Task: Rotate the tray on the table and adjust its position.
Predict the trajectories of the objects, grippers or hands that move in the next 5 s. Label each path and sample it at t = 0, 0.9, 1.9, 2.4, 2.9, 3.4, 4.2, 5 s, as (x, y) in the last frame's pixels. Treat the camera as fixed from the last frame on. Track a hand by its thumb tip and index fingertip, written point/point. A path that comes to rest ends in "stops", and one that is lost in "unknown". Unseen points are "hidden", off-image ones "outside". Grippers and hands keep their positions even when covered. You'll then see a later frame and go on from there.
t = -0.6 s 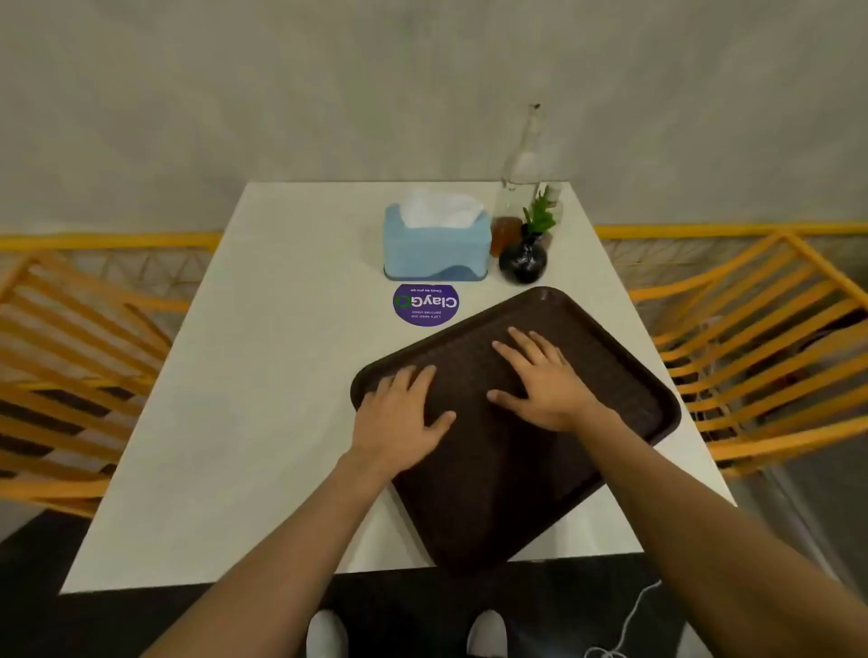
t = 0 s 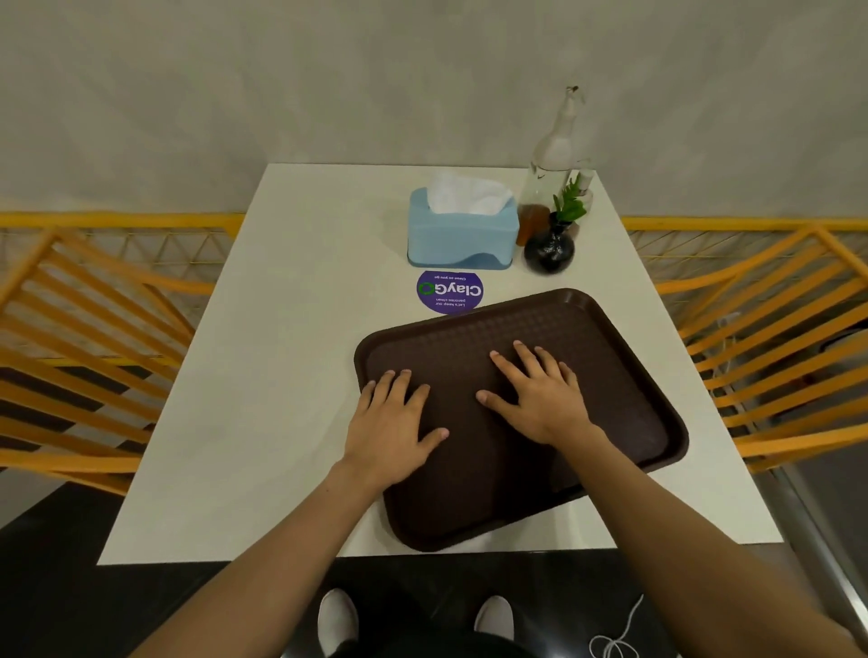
dark brown plastic tray: (515, 406) (366, 416) (330, 394) (297, 385) (293, 385) (302, 363) (297, 370) (295, 360)
left hand: (445, 427)/(424, 382) (310, 423)/(298, 372) (217, 401)/(199, 370) (195, 361)/(190, 334) (216, 393)/(187, 352) (227, 371)/(198, 332) (225, 377)/(195, 336) (266, 321)/(242, 281)
right hand: (482, 390)/(496, 350) (418, 352)/(428, 327) (415, 358)/(425, 339) (376, 389)/(395, 356) (345, 400)/(389, 357) (349, 374)/(397, 335) (349, 381)/(398, 341) (407, 322)/(448, 300)

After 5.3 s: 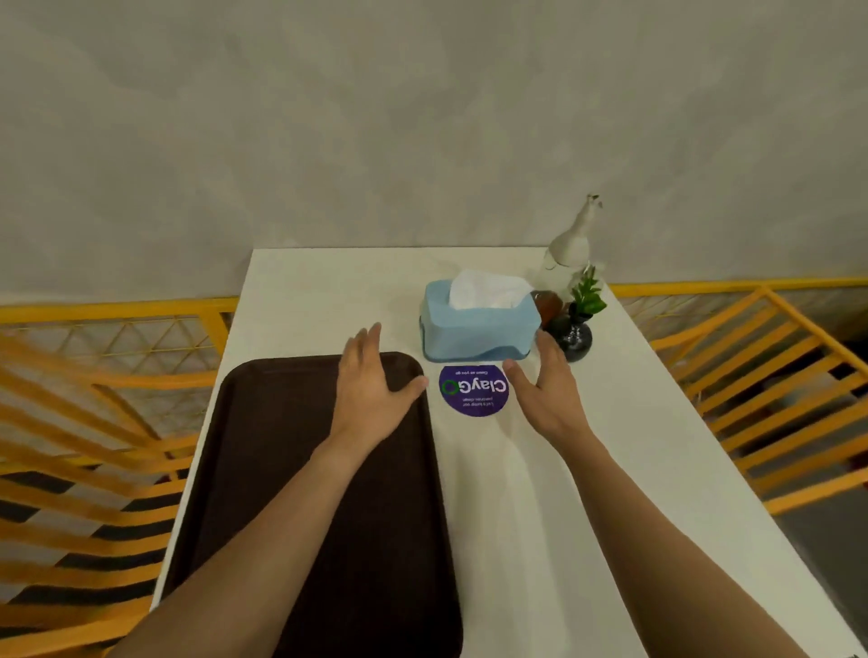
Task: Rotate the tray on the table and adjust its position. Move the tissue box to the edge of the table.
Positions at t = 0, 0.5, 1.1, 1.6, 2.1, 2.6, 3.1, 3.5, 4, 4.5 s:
light blue tissue box: (480, 319) (481, 314) (469, 307) (400, 283) (284, 282) (268, 265) (290, 238) (290, 242) (298, 245) (301, 245)
left hand: (423, 377)/(373, 326) (480, 344)/(428, 297) (463, 335)/(427, 297) (395, 310)/(354, 267) (264, 314)/(216, 265) (242, 291)/(201, 246) (269, 258)/(238, 228) (273, 260)/(243, 233) (269, 276)/(245, 248) (268, 278)/(244, 249)
right hand: (507, 359)/(531, 329) (506, 341)/(542, 309) (488, 334)/(516, 308) (426, 311)/(452, 276) (307, 313)/(339, 276) (283, 280)/(323, 246) (306, 249)/(336, 222) (305, 249)/(334, 226) (311, 262)/(337, 235) (315, 262)/(342, 235)

